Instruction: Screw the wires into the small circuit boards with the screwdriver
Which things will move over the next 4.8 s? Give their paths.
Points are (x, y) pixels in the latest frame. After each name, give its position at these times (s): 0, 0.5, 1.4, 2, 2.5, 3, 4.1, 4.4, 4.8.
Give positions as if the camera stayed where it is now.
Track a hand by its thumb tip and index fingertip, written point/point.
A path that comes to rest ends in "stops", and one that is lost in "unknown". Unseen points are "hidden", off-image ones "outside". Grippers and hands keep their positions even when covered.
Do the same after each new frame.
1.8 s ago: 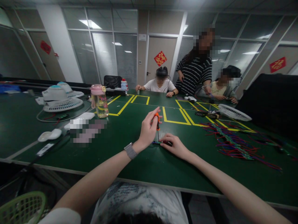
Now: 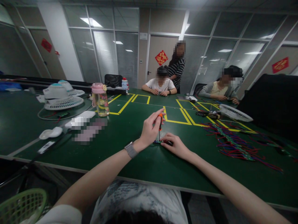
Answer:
left hand: (161, 118)/(166, 110) (161, 118)/(165, 109) (161, 118)/(165, 109) (163, 119)/(167, 110) (160, 117)/(165, 109) (160, 118)/(165, 108) (161, 119)/(165, 109) (166, 121)/(167, 115) (163, 119)/(165, 111)

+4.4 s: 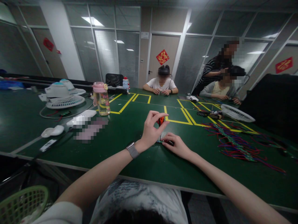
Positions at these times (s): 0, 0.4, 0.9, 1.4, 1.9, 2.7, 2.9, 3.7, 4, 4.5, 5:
left hand: (167, 121)/(168, 115) (164, 119)/(166, 110) (161, 117)/(166, 109) (162, 118)/(166, 111) (162, 118)/(166, 110) (162, 117)/(167, 113) (162, 117)/(166, 109) (162, 117)/(167, 110) (166, 119)/(167, 113) stops

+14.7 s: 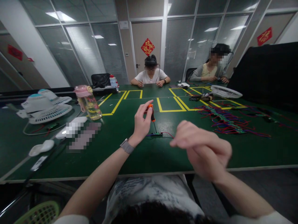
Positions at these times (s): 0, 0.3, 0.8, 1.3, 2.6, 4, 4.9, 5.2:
right hand: (186, 130)/(171, 134) (159, 132)/(156, 125) (157, 136)/(155, 134) stops

